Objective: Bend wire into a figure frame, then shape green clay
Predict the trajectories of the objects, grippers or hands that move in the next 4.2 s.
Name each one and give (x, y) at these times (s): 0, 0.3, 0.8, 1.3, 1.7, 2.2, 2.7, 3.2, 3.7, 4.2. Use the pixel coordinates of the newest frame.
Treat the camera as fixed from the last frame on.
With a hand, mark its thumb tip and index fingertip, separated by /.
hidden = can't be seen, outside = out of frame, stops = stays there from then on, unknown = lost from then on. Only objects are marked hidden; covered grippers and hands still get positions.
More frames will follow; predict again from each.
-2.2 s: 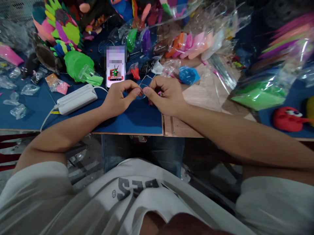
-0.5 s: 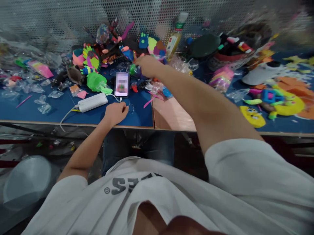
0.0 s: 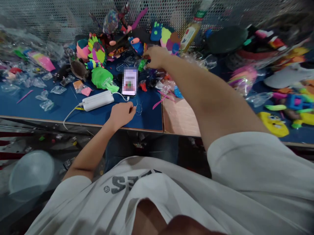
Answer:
small lump of green clay: (142, 65) (143, 65) (155, 55) (149, 142) (151, 153) (155, 152) (154, 147) (157, 153) (164, 152) (162, 153)
clear plastic clay wrapper: (142, 65) (143, 65) (155, 55) (149, 142) (153, 154) (157, 152) (156, 148) (159, 153) (164, 150) (160, 152)
left hand: (134, 107)/(130, 112) (133, 107)/(130, 112) (132, 106)/(129, 111) (154, 149)/(148, 130) (154, 156)/(147, 134) (157, 159)/(155, 134) (155, 156)/(153, 131) (157, 161)/(158, 135) (154, 155)/(161, 142) (157, 147)/(151, 146)
right hand: (145, 65)/(152, 62) (144, 68)/(153, 67) (152, 57)/(167, 50) (145, 140)/(155, 147) (153, 148)/(157, 154) (153, 148)/(158, 154) (159, 141)/(157, 151) (159, 145)/(157, 150) (160, 147)/(154, 144) (158, 149)/(154, 141)

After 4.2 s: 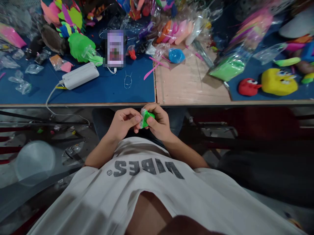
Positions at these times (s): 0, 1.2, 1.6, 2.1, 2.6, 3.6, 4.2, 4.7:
small lump of green clay: (147, 119) (146, 119) (146, 121) (137, 114) (135, 114) (143, 124) (143, 121) (139, 114)
clear plastic clay wrapper: (144, 118) (143, 119) (141, 122) (138, 116) (137, 116) (141, 125) (141, 121) (138, 115)
left hand: (144, 117)/(140, 120) (145, 121)/(139, 121) (142, 130)/(136, 132) (141, 125)/(134, 133) (145, 127)/(137, 130) (136, 128)/(134, 135) (136, 126)/(135, 129) (134, 121)/(133, 130)
right hand: (146, 119)/(143, 113) (142, 121)/(141, 116) (139, 125)/(142, 119) (137, 126)/(144, 129) (138, 127)/(144, 130) (141, 130)/(141, 123) (139, 124)/(143, 123) (139, 121)/(146, 128)

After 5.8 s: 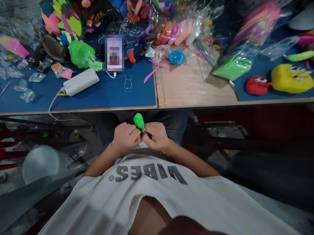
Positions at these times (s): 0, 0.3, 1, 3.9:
small lump of green clay: (139, 121) (137, 125) (140, 133) (118, 93)
clear plastic clay wrapper: (140, 123) (138, 127) (141, 135) (119, 93)
left hand: (138, 130)/(135, 139) (135, 133)/(133, 144) (138, 142)/(136, 150) (133, 92)/(120, 94)
right hand: (142, 131)/(149, 139) (140, 134)/(147, 140) (141, 142)/(146, 149) (149, 83)/(141, 101)

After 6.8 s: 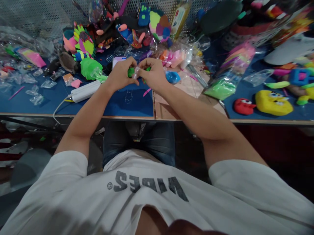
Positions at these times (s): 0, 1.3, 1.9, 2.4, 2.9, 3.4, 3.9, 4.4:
small lump of green clay: (133, 72) hidden hidden hidden (139, 57) (143, 65) (142, 64) (143, 60)
clear plastic clay wrapper: (136, 72) hidden hidden hidden (138, 58) (140, 67) (140, 66) (141, 63)
left hand: (138, 82)/(133, 72) (137, 80)/(131, 82) (138, 75)/(137, 75) (137, 79)/(133, 81) unknown

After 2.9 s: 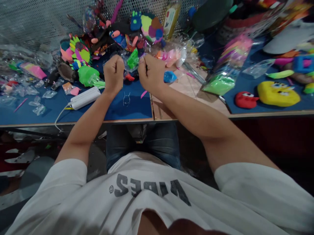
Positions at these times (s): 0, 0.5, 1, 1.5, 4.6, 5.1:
small lump of green clay: (133, 60) (138, 67) (138, 66) (138, 63) (146, 68) (152, 74)
clear plastic clay wrapper: (132, 61) (136, 70) (136, 68) (136, 65) (140, 68) (142, 77)
right hand: (140, 58)/(137, 70) (139, 70)/(139, 69) (146, 61)/(145, 65) (141, 66)/(141, 59) (140, 56)/(130, 59) (138, 84)/(144, 81)

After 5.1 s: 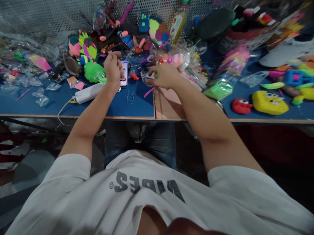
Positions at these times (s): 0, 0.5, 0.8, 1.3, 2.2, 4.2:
small lump of green clay: (156, 75) (162, 53) (140, 69) (133, 75) (133, 85) (151, 77)
clear plastic clay wrapper: (147, 78) (159, 74) stops
left hand: (108, 43)/(119, 57) (134, 53)/(132, 61) (134, 51)/(138, 68) (134, 52)/(138, 72) (137, 94)/(137, 76) (127, 121)/(132, 120)
right hand: (142, 84)/(148, 81) (167, 46)/(156, 41) (134, 78)/(137, 63) (129, 89)/(135, 64) (128, 105)/(125, 75) (145, 67)/(142, 75)

